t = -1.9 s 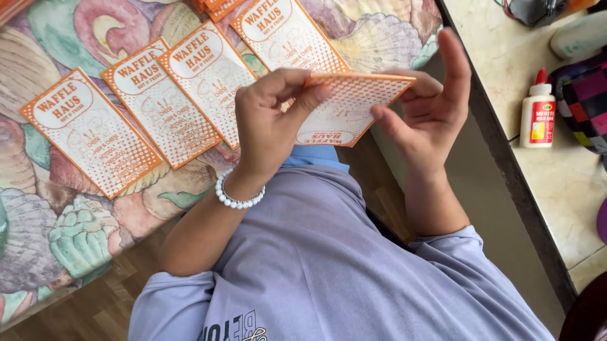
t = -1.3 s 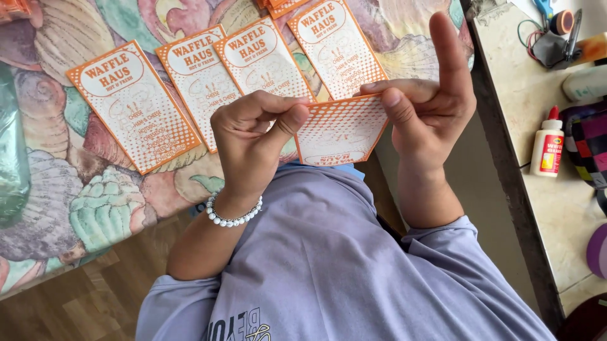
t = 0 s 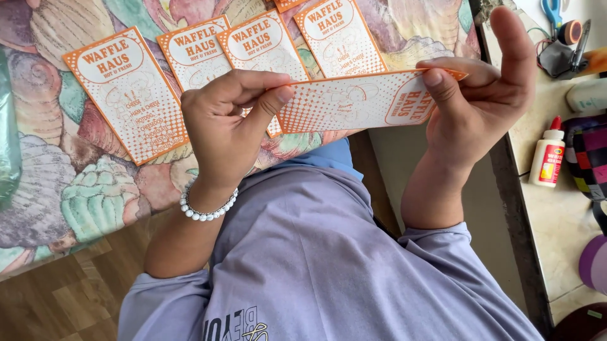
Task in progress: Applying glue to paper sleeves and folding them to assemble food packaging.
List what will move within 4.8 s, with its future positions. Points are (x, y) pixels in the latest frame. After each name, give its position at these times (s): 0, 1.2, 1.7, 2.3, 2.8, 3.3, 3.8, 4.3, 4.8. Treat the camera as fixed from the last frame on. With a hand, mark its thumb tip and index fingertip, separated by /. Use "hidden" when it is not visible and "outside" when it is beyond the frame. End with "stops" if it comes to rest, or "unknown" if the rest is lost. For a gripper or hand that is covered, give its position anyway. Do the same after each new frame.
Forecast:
orange and white Waffle Haus paper sleeve: (360, 101) (350, 124) (363, 121) (461, 61) (459, 69) stops
orange and white Waffle Haus paper sleeve: (341, 45) (341, 45) (341, 45) (343, 47) (347, 43) (388, 38) (399, 40) (391, 48) (394, 50)
white glue bottle with red nozzle: (547, 157) (547, 157) (547, 157) (547, 157) (547, 157) (547, 157) (547, 157) (551, 151) outside
left hand: (291, 85)/(283, 81) (335, 161)/(340, 119) (349, 163)/(348, 122) (361, 87)/(371, 86) (372, 86)/(374, 93) (393, 78)/(385, 67) (374, 78)/(393, 50) (356, 103)/(362, 90) (366, 72)/(406, 65)
right hand: (428, 69)/(503, 22) (356, 128)/(347, 96) (424, 139)/(426, 122) (471, 81)/(485, 46) (432, 50)/(439, 41) (395, 86)/(433, 46) (441, 62)/(475, 40) (523, 158)/(563, 148) outside

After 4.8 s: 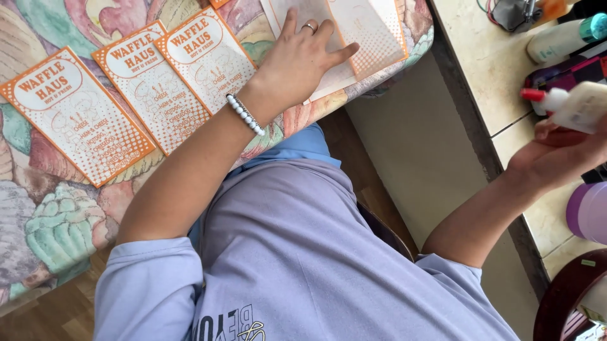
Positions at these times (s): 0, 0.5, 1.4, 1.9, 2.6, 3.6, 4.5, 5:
orange and white Waffle Haus paper sleeve: (340, 33) (340, 33) (334, 40) (335, 41) (341, 43) hidden (314, 59) (309, 62)
white glue bottle with red nozzle: (580, 106) (401, 84) (354, 86) (347, 91) (402, 66) (468, 99) (338, 111) (339, 114)
left hand: (317, 60)/(355, 46) (304, 87)/(334, 65) (305, 99)/(325, 77) (306, 100)/(325, 78) (305, 96)/(325, 77) unknown
right hand: (603, 115)/(587, 103) (385, 82)/(395, 84) (340, 84)/(348, 89) (335, 88)/(344, 94) (388, 61)/(397, 65) (467, 93)/(455, 97) (323, 114)/(329, 113) (327, 116)/(347, 116)

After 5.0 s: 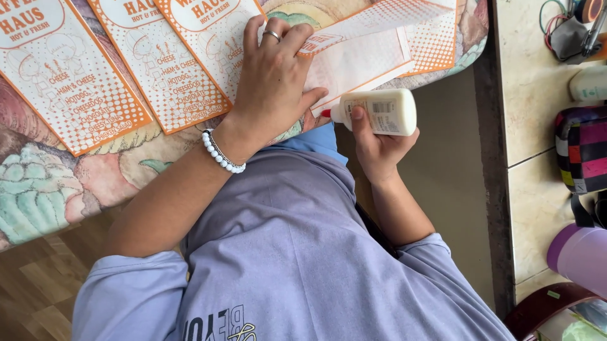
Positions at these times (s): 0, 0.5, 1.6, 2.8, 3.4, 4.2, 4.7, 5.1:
orange and white Waffle Haus paper sleeve: (360, 45) (362, 50) (368, 54) (392, 57) (411, 53) (316, 125) (246, 119) (261, 117)
white glue bottle with red nozzle: (376, 112) (376, 110) (427, 88) (569, 150) (546, 155) stops
left hand: (329, 94)/(301, 67) (324, 107)/(297, 73) (326, 105)/(298, 80) (370, 86)/(348, 83) (391, 52)/(384, 47) (266, 95)/(273, 86) (201, 86)/(211, 77) (200, 111)/(193, 42)
right hand: (359, 110)/(380, 115) (361, 106)/(373, 109) (417, 80)/(422, 86) (565, 148)/outside (480, 109)/(548, 91) (367, 81)/(445, 20) (293, 85)/(320, 56) (313, 106)/(327, 20)

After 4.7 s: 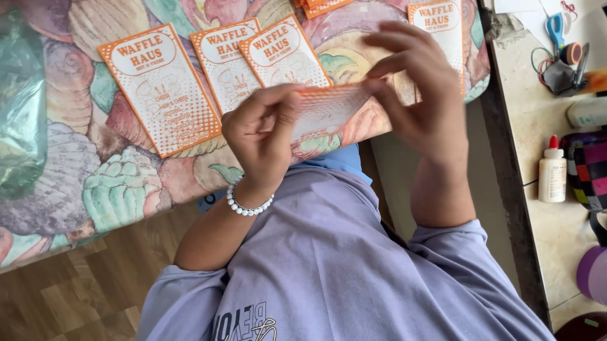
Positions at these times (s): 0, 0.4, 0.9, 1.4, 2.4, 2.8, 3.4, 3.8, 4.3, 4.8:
orange and white Waffle Haus paper sleeve: (327, 111) (331, 114) (378, 97) (382, 101) (357, 114) (365, 113) (441, 92) (438, 55) stops
orange and white Waffle Haus paper sleeve: (287, 66) (287, 66) (287, 66) (287, 66) (287, 66) (287, 66) (287, 66) (295, 73) (352, 77) (371, 75)
left hand: (291, 93)/(296, 89) (294, 106)/(288, 65) (309, 84)/(312, 82) (310, 83)/(311, 81) (346, 146)/(344, 103) (342, 146)/(338, 101) (343, 137)/(349, 105) (325, 119)/(330, 107) (369, 127)/(371, 115) (361, 124)/(355, 96)
right hand: (358, 90)/(375, 73) (357, 117)/(374, 54) (424, 79)/(476, 37) (439, 76)/(484, 42) (360, 114)/(348, 86) (402, 92)/(392, 72) (448, 106)/(487, 69) (464, 49)/(491, 22) (376, 105)/(393, 73) (363, 114)/(386, 77)

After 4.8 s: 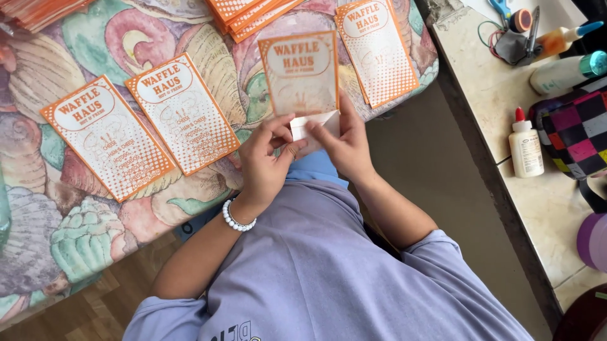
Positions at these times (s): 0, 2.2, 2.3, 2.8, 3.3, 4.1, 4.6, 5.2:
orange and white Waffle Haus paper sleeve: (302, 90) (296, 66) (296, 67) (295, 70) (294, 74) (297, 76) stops
white glue bottle with red nozzle: (525, 149) (558, 114) (489, 100) (323, 113) (314, 114) (344, 93) (336, 96) (352, 89)
left hand: (304, 138)/(289, 113) (287, 116)/(304, 95) (281, 124)/(303, 99) (270, 130)/(302, 104) stops
right hand: (309, 126)/(326, 86) (574, 112)/(550, 101) (483, 105)/(498, 97) (306, 121)/(324, 112) (299, 114)/(317, 123) (332, 89)/(343, 96) (323, 92)/(336, 101) (340, 84)/(350, 89)

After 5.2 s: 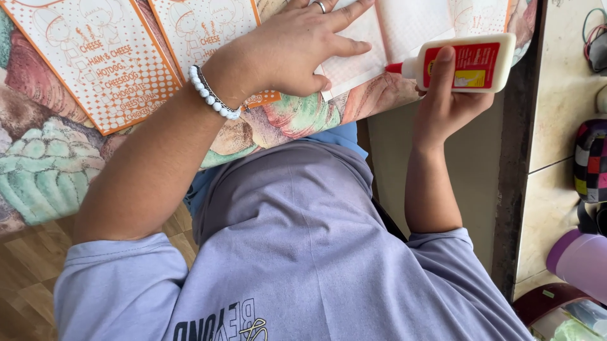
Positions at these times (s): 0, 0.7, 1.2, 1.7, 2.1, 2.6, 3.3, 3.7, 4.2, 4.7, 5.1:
orange and white Waffle Haus paper sleeve: (381, 24) (353, 38) (341, 27) (337, 31) (341, 35) (341, 33) (342, 33) (344, 33) (350, 28) (326, 16) (335, 26)
white glue bottle with red nozzle: (460, 64) (518, 84) (498, 101) (390, 106) (412, 100) (439, 95) (458, 94) (486, 81) (522, 80) (573, 162) (578, 148)
left hand: (321, 85)/(368, 51) (364, 99)/(377, 60) (358, 77)/(374, 40) (320, 115)/(332, 84) (316, 108)/(331, 84) (315, 109)/(330, 86) (316, 107)/(330, 85) (316, 108)/(331, 84) (316, 107)/(333, 88) outside outside
right hand: (444, 51)/(447, 60) (530, 78)/(510, 80) (490, 90)/(492, 92) (372, 102)/(380, 109) (394, 92)/(402, 101) (423, 84)/(429, 89) (443, 82)/(447, 89) (482, 69)/(480, 73) (528, 69)/(516, 70) (576, 158)/(584, 175) (604, 160)/(601, 164)

